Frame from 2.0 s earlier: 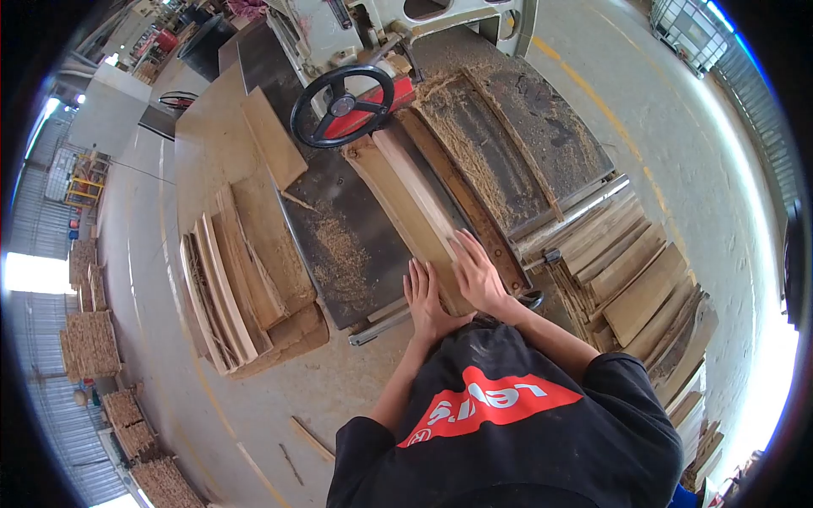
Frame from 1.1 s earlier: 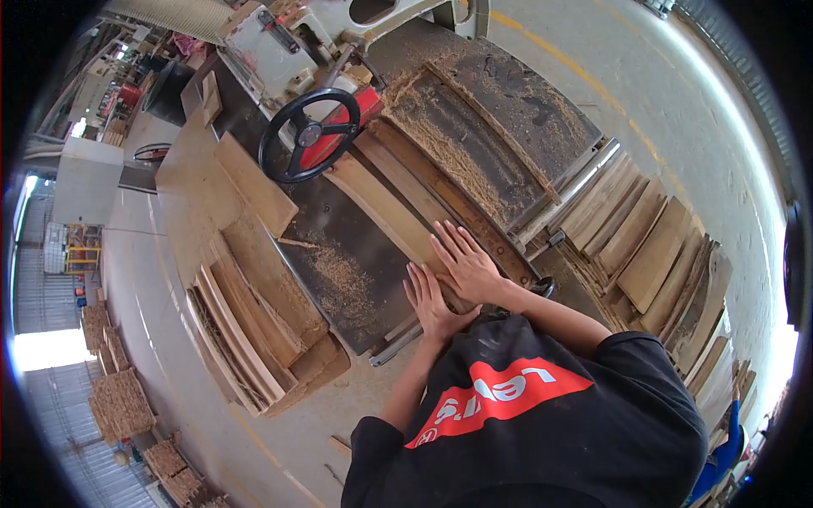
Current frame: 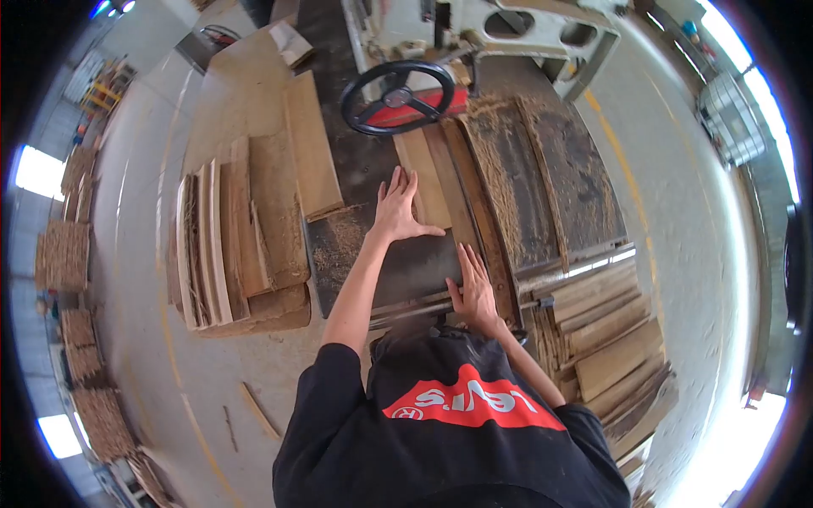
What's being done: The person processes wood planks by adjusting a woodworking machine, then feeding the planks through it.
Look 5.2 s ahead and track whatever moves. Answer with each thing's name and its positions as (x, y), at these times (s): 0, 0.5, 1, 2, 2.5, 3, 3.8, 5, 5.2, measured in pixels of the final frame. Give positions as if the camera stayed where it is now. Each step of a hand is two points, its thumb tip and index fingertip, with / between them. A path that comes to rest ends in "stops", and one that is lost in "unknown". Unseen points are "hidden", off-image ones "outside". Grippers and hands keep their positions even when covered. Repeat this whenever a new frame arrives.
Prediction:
pale wooden plank: (418, 171) (400, 148) stops
narrow wooden guide strip: (455, 203) (453, 194) (451, 200) (466, 206) (462, 207) (448, 198) (448, 198) (488, 248) (501, 241)
wide wooden plank: (313, 144) (306, 140) (326, 228) (447, 227) (431, 193) (362, 156) stops
split-edged wooden plank: (250, 218) (250, 218) (250, 218) (250, 218) (250, 218) (250, 218) (295, 232) (434, 246) (435, 239)
left hand: (439, 234)/(412, 171) (340, 179)/(299, 171) (321, 281)/(353, 257) (464, 332)/(430, 281) (443, 261)/(413, 211) (363, 200)/(344, 170) (290, 264)/(287, 253) (471, 303)/(431, 261) (471, 346)/(437, 276)
right hand: (451, 280)/(463, 246) (452, 282)/(456, 251) (451, 281)/(450, 256) (455, 280)/(468, 248) (453, 278)/(465, 248) (451, 275)/(455, 246) (451, 274)/(456, 245) (516, 319)/(521, 283) (518, 320)/(527, 285)

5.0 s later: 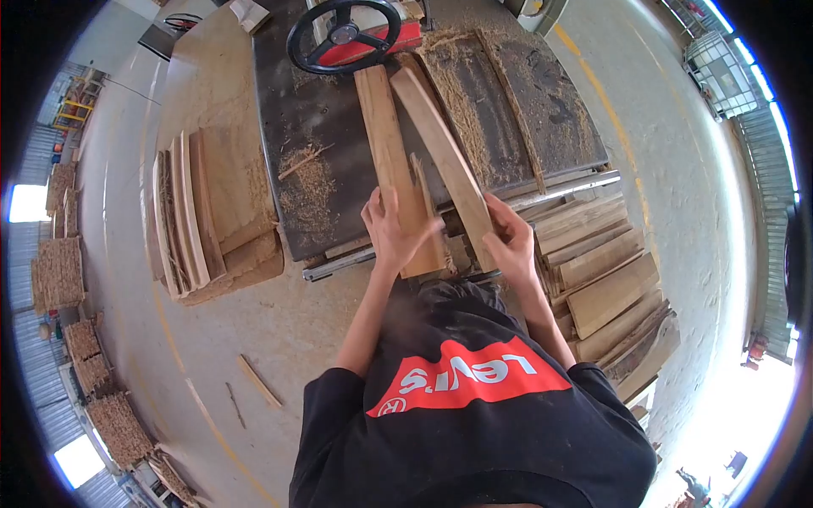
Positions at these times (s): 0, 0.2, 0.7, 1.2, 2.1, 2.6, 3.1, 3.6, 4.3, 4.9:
pale wooden plank: (275, 14) (275, 14) (275, 14) (275, 14) (275, 14) (261, 21) (241, 27) (183, 85) (185, 97) (185, 97)
narrow wooden guide strip: (447, 163) (461, 155) (453, 153) (452, 149) (453, 160) (412, 163) (405, 156) (403, 148) (406, 123) (397, 115)
wide wooden plank: (300, 81) (300, 81) (300, 81) (300, 81) (300, 81) (300, 81) (300, 81) (300, 81) (300, 81) (206, 78)
split-edged wooden plank: (399, 175) (400, 168) (399, 151) (397, 130) (393, 89) (393, 89) hidden hidden hidden hidden
left hand: (438, 225)/(391, 184) (444, 273)/(398, 199) (433, 227)/(392, 156) (426, 184)/(383, 119) (346, 112)/(335, 99) (292, 42)/(274, 40) (273, 44)/(248, 40) (204, 104)/(187, 104) (186, 141)/(162, 152) (240, 95)/(218, 101)
right hand: (487, 236)/(488, 198) (490, 238)/(496, 200) (483, 239)/(488, 202) (484, 231)/(491, 198) (485, 225)/(485, 208) (426, 250)/(450, 237) (418, 223)/(425, 202) (412, 209)/(422, 185) (424, 199)/(431, 168) (417, 184)/(418, 153)

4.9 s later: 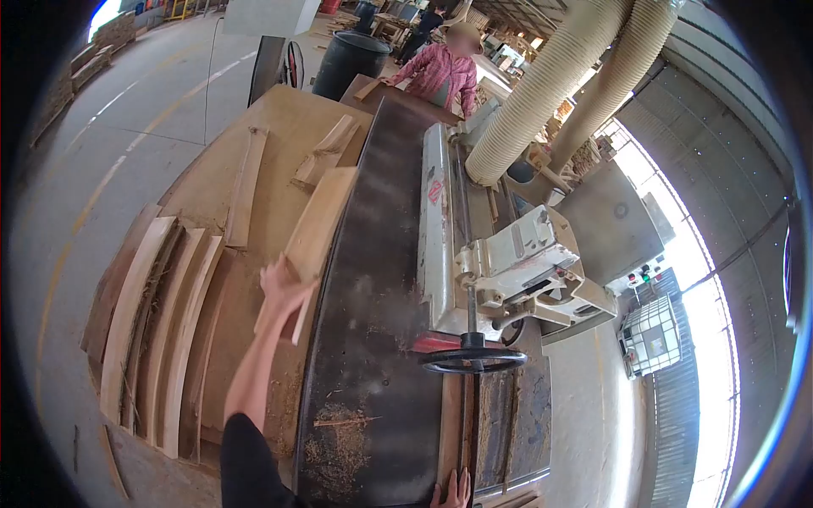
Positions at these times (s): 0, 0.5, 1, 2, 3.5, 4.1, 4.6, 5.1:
narrow wooden guide strip: (451, 429) (449, 428) (449, 432) (467, 473) (473, 473) (467, 460) (462, 450) (450, 452)
wide wooden plank: (314, 248) (295, 165) (288, 166) stops
wide bark-edged plank: (127, 315) (127, 315) (126, 309) (323, 434) (438, 485) (460, 451) (448, 426) (430, 406)
left hand: (313, 282)/(282, 253) (272, 200)/(269, 196) (141, 338)/(103, 325) (295, 463)/(314, 447) outside/(414, 506) (419, 501)/(422, 460) (422, 466)/(423, 412) (199, 341)/(151, 320)
right hand: (441, 487)/(457, 470) (437, 487)/(456, 471) (438, 487)/(456, 472) outside/(368, 490) (440, 506)/(456, 489) (437, 506)/(453, 491) (437, 501)/(445, 488) (435, 500)/(443, 486)

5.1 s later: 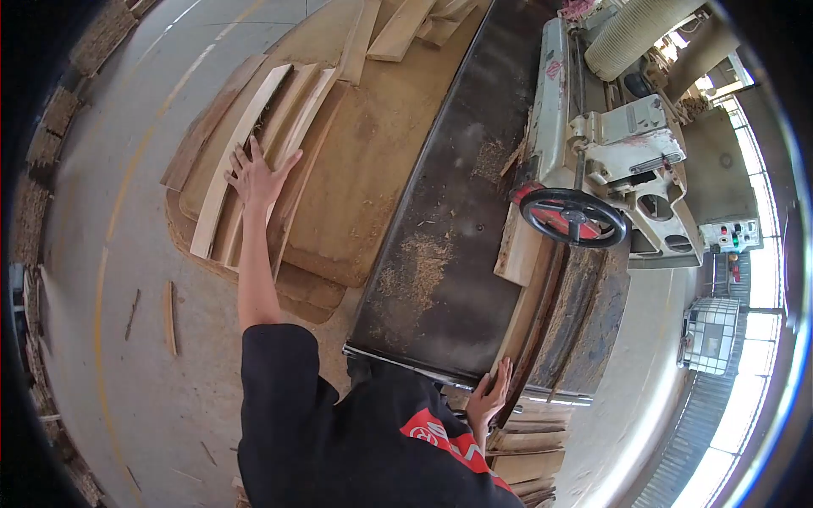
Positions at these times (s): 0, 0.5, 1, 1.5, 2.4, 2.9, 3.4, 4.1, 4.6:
narrow wooden guide strip: (525, 317) (528, 312) (527, 334) (536, 340) (536, 323) (532, 326) (525, 324) (530, 323) (533, 327)
bark-edged plank: (232, 155) (256, 126) (438, 322) (493, 336) (527, 312) (523, 294) (538, 271) (538, 271) hidden
light wooden plank: (267, 146) (267, 146) (267, 146) (267, 146) (267, 146) (267, 146) (267, 146) (305, 243) (426, 321)
left hand: (295, 156)/(247, 138) (252, 173)/(232, 168) (435, 316)/(443, 300) (461, 403)/(467, 346) (481, 361)/(508, 305) (484, 351)/(508, 291) (342, 196)/(312, 159) (284, 287)/(292, 272) (444, 361)/(432, 342)
right hand: (489, 376)/(502, 362) (492, 378)/(504, 365) (496, 383)/(508, 369) (509, 394)/(512, 372) (498, 385)/(510, 371) (492, 381)/(502, 367) (494, 380)/(506, 367) (495, 381)/(506, 369) (498, 389)/(507, 374)

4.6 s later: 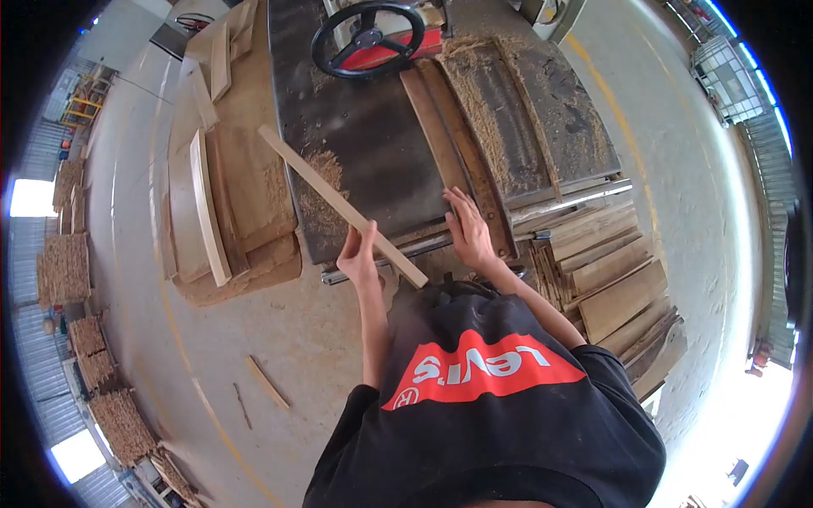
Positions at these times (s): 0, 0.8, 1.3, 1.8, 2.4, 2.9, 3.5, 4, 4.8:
narrow wooden guide strip: (436, 137) (444, 138) (442, 136) (442, 137) (440, 142) (456, 140) (444, 154) (444, 154) (439, 148)
light wooden plank: (343, 207) (416, 152) (411, 129) (404, 122) (406, 134) (412, 128) (395, 102) (400, 92) hidden
pale rough-edged plank: (207, 210) (207, 210) (207, 210) (207, 210) (207, 210) (207, 210) (207, 210) (207, 210) (203, 194)
black machine handwheel: (367, 39) (367, 39) (367, 39) (367, 39) (367, 39) (367, 39) (361, 40) (385, 42) (368, 38)
left hand: (368, 223)/(358, 218) (452, 265)/(428, 200) (426, 195)/(406, 132) (418, 196)/(401, 134) (443, 204)/(401, 148) (441, 189)/(404, 141) (418, 135)/(377, 97) (423, 146)/(395, 123) (227, 234)/(207, 247)
right hand: (450, 214)/(449, 194) (458, 213)/(461, 187) (447, 214)/(458, 185) (448, 207)/(454, 185) (448, 209)/(452, 188) (444, 213)/(453, 185) (356, 25)/(348, 11) (362, 49)/(353, 43) (462, 176)/(453, 185)

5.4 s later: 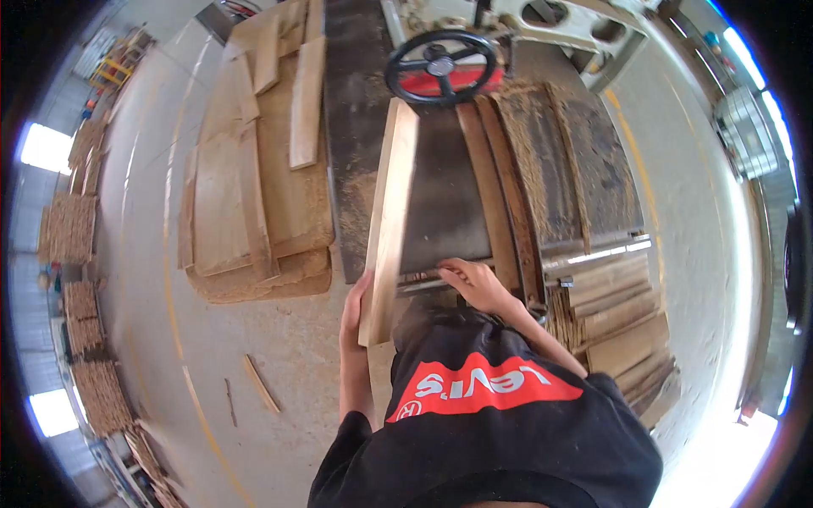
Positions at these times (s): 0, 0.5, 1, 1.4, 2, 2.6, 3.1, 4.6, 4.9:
narrow wooden guide strip: (490, 193) (490, 193) (488, 187) (531, 196) (555, 189) (555, 189) (555, 189) (488, 204) (475, 180)
pale rough-edged plank: (387, 218) (433, 223) (440, 222) (452, 214) (455, 187) (450, 160) (450, 139) hidden hidden
thin brown plank: (255, 201) (255, 201) (255, 201) (255, 201) (255, 201) (255, 201) (255, 201) (421, 217) (432, 213)
left hand: (364, 272)/(383, 269) (429, 276)/(411, 246) (452, 277)/(425, 243) (475, 271)/(440, 232) (480, 302)/(462, 238) (480, 246)/(452, 181) (466, 196)/(437, 137) (404, 249)/(398, 245) (471, 316)/(431, 245)
right hand: (443, 274)/(445, 269) (443, 268)/(448, 270) (500, 263)/(499, 223) (552, 257)/(561, 228) (473, 261)/(488, 228) (468, 193)/(481, 168) (458, 143)/(465, 129) (490, 263)/(515, 230) (480, 237)/(494, 208)

